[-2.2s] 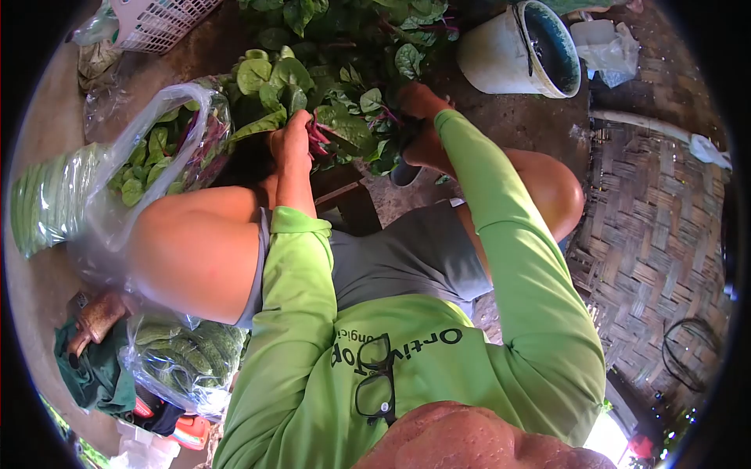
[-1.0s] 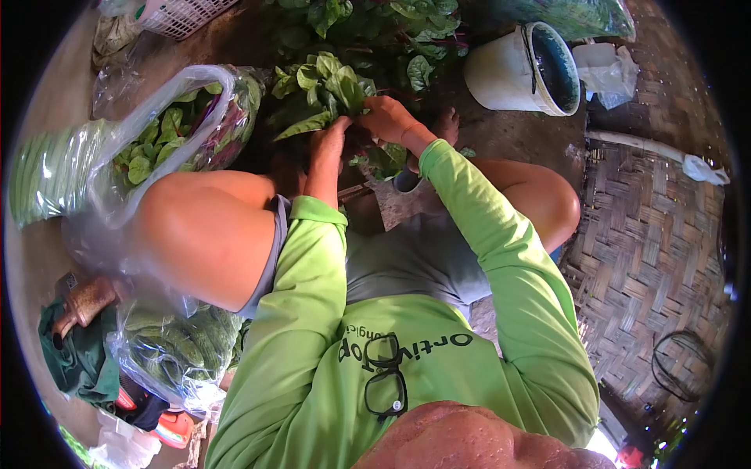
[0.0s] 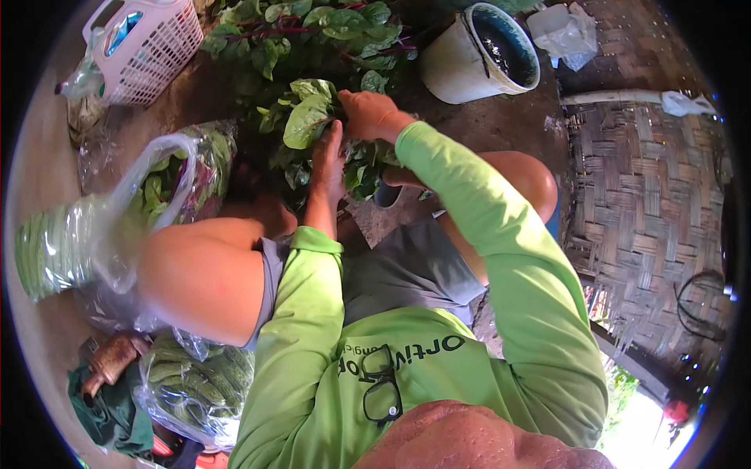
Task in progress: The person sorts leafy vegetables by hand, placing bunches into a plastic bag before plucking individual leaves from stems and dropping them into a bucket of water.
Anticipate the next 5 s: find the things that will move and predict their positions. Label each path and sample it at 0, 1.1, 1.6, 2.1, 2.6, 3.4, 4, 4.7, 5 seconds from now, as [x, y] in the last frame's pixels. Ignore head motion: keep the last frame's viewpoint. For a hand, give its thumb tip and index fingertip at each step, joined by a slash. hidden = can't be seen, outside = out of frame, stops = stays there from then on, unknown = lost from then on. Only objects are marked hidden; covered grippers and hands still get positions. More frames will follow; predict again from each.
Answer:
bunch of red-stemmed leafy greens: [312, 115] [492, 39] [490, 45] [492, 46] [514, 45] outside outside outside outside
left hand: [337, 124]/[342, 120] [260, 148]/[250, 109] [262, 143]/[242, 109] [289, 131]/[274, 96] [298, 163]/[290, 113] [327, 186]/[330, 138] [333, 172]/[324, 139] [323, 160]/[316, 149] [332, 162]/[323, 129]
right hand: [346, 128]/[347, 102] [512, 49]/[512, 40] [490, 53]/[490, 50] [485, 59]/[486, 57] [535, 50]/[538, 47] outside outside outside outside

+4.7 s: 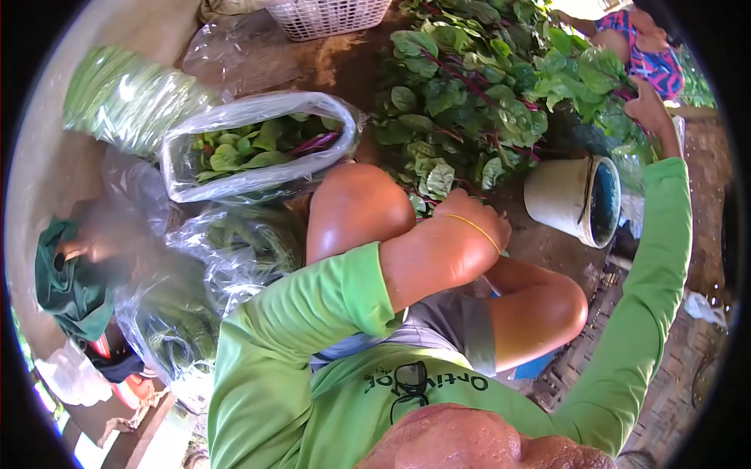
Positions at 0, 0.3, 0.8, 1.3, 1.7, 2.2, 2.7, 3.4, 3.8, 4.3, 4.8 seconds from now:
bunch of red-stemmed leafy greens: [587, 80] [585, 87] [568, 94] [567, 129] [581, 143] [577, 149] [582, 154] [578, 148] [574, 133] [509, 58] [209, 82]
clear plastic bag of leafy greens: [258, 147] [258, 147] [258, 147] [258, 147] [258, 147] [258, 147] [258, 147] [258, 147] [268, 139] [266, 134] [253, 169]
left hand: [481, 249]/[481, 237] [488, 256]/[498, 229] [494, 261]/[509, 223] [478, 261]/[499, 219] [487, 256]/[504, 227] [639, 392]/[670, 387] [605, 245]/[621, 233] [314, 102]/[322, 56] [225, 126]/[222, 91] [226, 90]/[211, 73] [198, 94]/[196, 94]
right hand: [627, 100]/[618, 76] [617, 101]/[617, 77] [600, 121]/[603, 109] [590, 166]/[593, 152] [598, 178]/[602, 165] [595, 184]/[598, 173] [603, 182]/[606, 170] [600, 181]/[607, 158] [601, 167]/[609, 144] [571, 114]/[565, 88] [288, 63]/[291, 67]

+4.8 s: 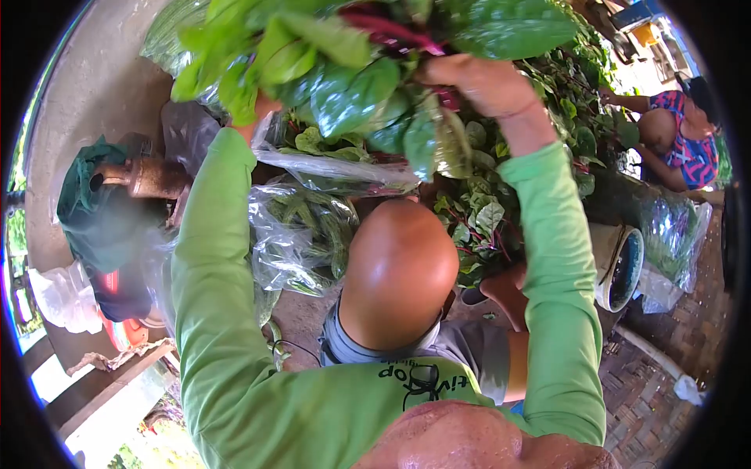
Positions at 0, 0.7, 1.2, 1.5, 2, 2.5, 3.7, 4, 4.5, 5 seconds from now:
bunch of red-stemmed leafy greens: [346, 64] [346, 118] [320, 128] [323, 124] [318, 139] [331, 134] [361, 126] stops
clear plastic bag of leafy greens: [329, 158] [345, 125] [338, 129] [345, 129] [354, 131] [341, 138] [351, 128] stops
left hand: [302, 70]/[296, 69] [320, 74]/[324, 63] [270, 96]/[266, 106] [260, 89]/[252, 91] [259, 89]/[257, 90] [258, 115]/[243, 108] [240, 120]/[217, 92] [383, 126]/[371, 107] [532, 329]/[535, 319] [528, 317]/[525, 312]
right hand: [428, 79]/[422, 82] [394, 128]/[393, 112] [394, 132]/[377, 106] [393, 122]/[383, 95] [368, 159]/[352, 139] [373, 127]/[353, 116] [557, 161]/[556, 160] [668, 249]/[663, 246] [595, 276]/[592, 276] [584, 265]/[579, 268]

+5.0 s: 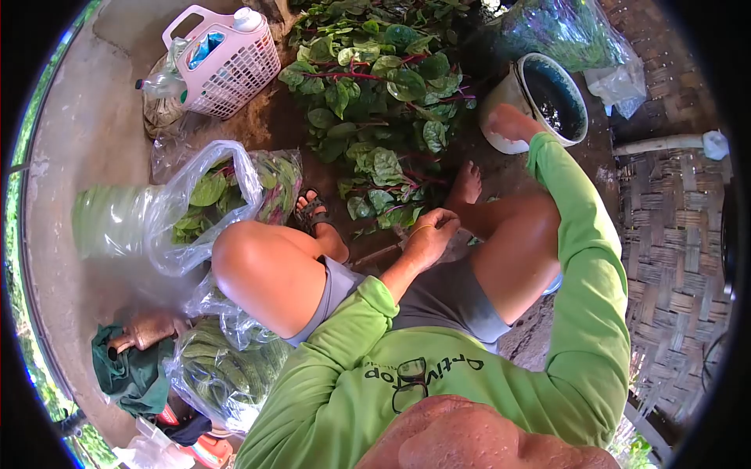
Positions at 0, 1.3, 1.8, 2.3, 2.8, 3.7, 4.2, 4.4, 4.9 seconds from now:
left hand: [458, 221]/[456, 219] [451, 211]/[452, 205] [450, 211]/[452, 207] [450, 207]/[448, 196] [447, 202]/[444, 194] [437, 196]/[439, 197] [436, 189]/[438, 190] [434, 189]/[436, 189] [440, 192]/[442, 192]
right hand: [495, 128]/[494, 135] [503, 134]/[502, 138] [505, 137]/[507, 140] [504, 137]/[503, 140] [503, 137]/[505, 141] [564, 106]/[572, 113] [553, 89]/[567, 100] [548, 87]/[561, 97] [537, 90]/[542, 95]

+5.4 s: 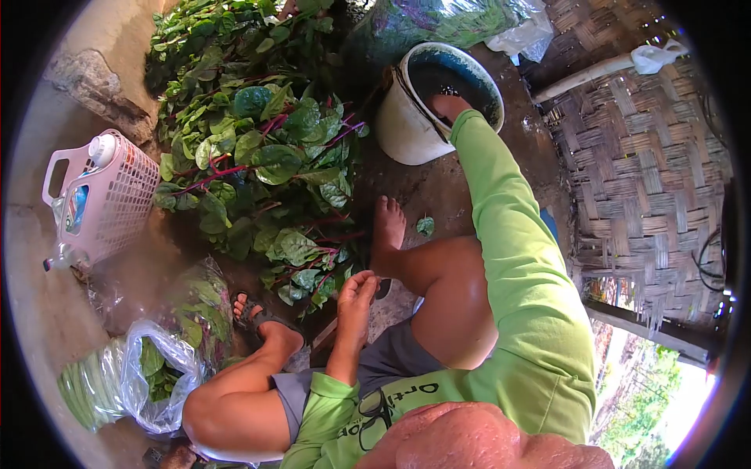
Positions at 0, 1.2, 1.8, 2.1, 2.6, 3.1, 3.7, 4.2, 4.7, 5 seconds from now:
right hand: [431, 110]/[431, 107] [583, 127]/[574, 119] [513, 148]/[512, 141] [483, 106]/[485, 104] [451, 116]/[459, 116] [442, 119]/[442, 117] [449, 98]/[451, 108] [457, 197]/[455, 199] [444, 166]/[443, 167] [445, 179]/[448, 178]

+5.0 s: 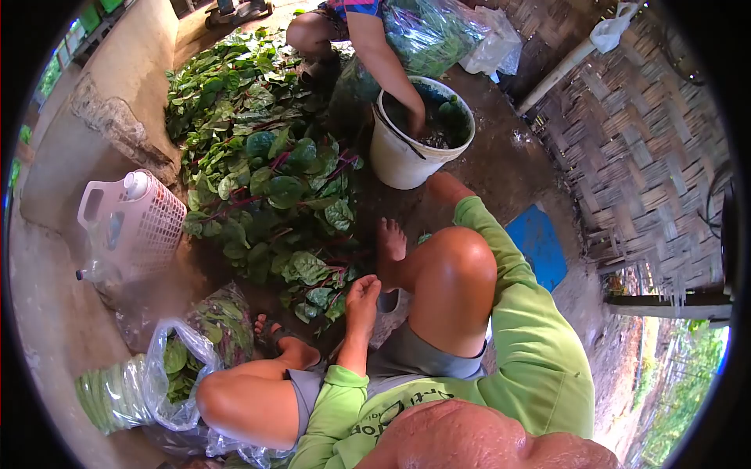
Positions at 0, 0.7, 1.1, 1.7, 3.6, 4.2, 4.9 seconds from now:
left hand: [377, 282]/[374, 277] [374, 282]/[372, 277] [372, 288]/[369, 282] [368, 283]/[367, 280] [363, 289]/[359, 282] [378, 307]/[374, 301] [340, 301]/[337, 298]
right hand: [429, 191]/[433, 190] [451, 207]/[452, 208] [457, 202]/[454, 202] [431, 137]/[429, 137] [451, 114]/[450, 122] [352, 189]/[354, 186] [336, 275]/[338, 271]

